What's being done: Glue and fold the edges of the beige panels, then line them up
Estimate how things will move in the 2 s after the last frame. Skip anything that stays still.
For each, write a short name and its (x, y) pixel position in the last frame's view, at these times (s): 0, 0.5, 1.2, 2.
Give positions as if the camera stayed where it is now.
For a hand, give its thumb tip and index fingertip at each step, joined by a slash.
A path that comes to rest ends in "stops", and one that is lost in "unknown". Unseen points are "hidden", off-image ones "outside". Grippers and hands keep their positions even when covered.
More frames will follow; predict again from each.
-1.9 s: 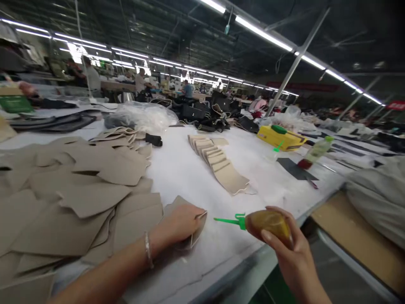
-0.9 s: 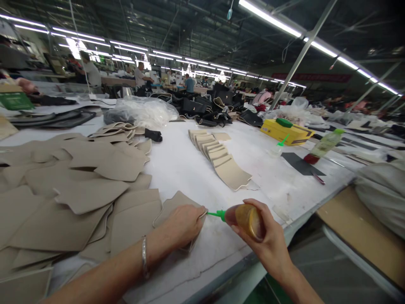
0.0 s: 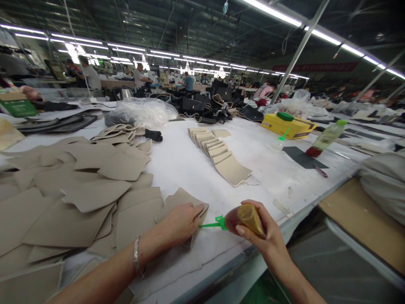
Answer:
amber glue bottle with green nozzle: (243, 221) (239, 236) (240, 240) (248, 215)
right hand: (238, 223)/(244, 205) (235, 236)/(240, 215) (237, 240)/(243, 218) (242, 219)/(251, 202)

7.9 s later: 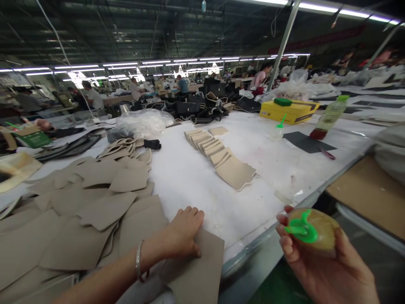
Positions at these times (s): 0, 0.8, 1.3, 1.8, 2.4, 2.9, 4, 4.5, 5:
amber glue bottle with green nozzle: (311, 232) (302, 227) (293, 225) (254, 222) (252, 220) (256, 222) (245, 251) (253, 242) (246, 254)
beige panel: (196, 266) (195, 220) (189, 217) stops
left hand: (201, 260)/(201, 232) (213, 236)/(213, 216) (206, 230)/(211, 221) (204, 218)/(212, 223) (205, 223)/(216, 219) (205, 223)/(216, 221) (205, 226)/(213, 214) stops
right hand: (327, 222)/(302, 209) (313, 224)/(302, 211) (293, 224)/(288, 207) (245, 225)/(255, 203) (241, 222)/(252, 203) (245, 223)/(255, 206) (240, 252)/(246, 227) (243, 250)/(251, 225) (242, 257)/(248, 230)

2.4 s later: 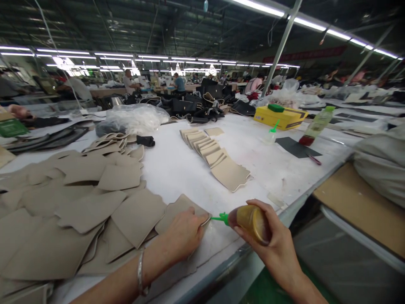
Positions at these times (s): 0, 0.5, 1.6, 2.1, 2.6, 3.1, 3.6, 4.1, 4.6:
amber glue bottle with green nozzle: (249, 222) (252, 224) (241, 254) (248, 245) (242, 258) (248, 245) (245, 258) (251, 233) (255, 228)
right hand: (238, 225)/(248, 205) (242, 225)/(251, 208) (236, 256)/(242, 230) (239, 253)/(247, 228) (237, 261)/(243, 232) (243, 248)/(249, 226) (238, 266)/(246, 237) (244, 237)/(253, 218) (247, 233)/(258, 215)

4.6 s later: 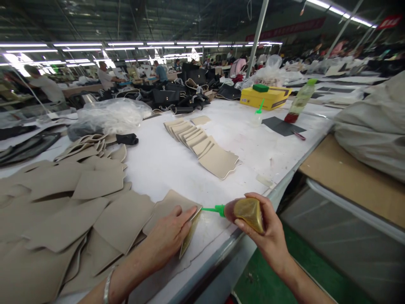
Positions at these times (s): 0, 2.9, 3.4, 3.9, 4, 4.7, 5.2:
amber glue bottle with green nozzle: (244, 214) hidden hidden hidden (270, 211) (267, 210) (232, 202)
beige panel: (173, 217) (227, 164) stops
beige panel: (99, 183) (99, 183) (99, 183) (181, 206) (181, 207) (163, 212) (162, 209)
beige panel: (125, 220) (125, 220) (117, 240) (118, 236) stops
left hand: (189, 220)/(198, 209) (219, 201)/(214, 199) (119, 211)/(133, 184) (157, 229)/(161, 214) (163, 225)/(167, 211) (184, 220)/(182, 208) (177, 214)/(183, 208)

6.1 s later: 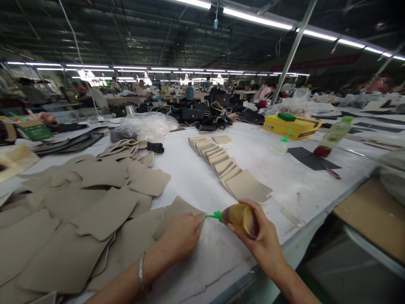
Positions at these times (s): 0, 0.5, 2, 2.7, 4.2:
amber glue bottle with green nozzle: (240, 219) (240, 227) (240, 241) (239, 249) (244, 221)
right hand: (231, 223)/(240, 204) (234, 226)/(239, 208) (234, 244)/(242, 223) (233, 252)/(240, 229) (237, 222)/(247, 208)

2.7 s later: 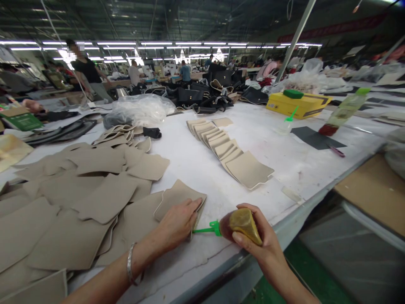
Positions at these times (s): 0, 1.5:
amber glue bottle with green nozzle: (239, 226) (245, 201)
right hand: (234, 229)/(240, 209) (238, 202)/(248, 189)

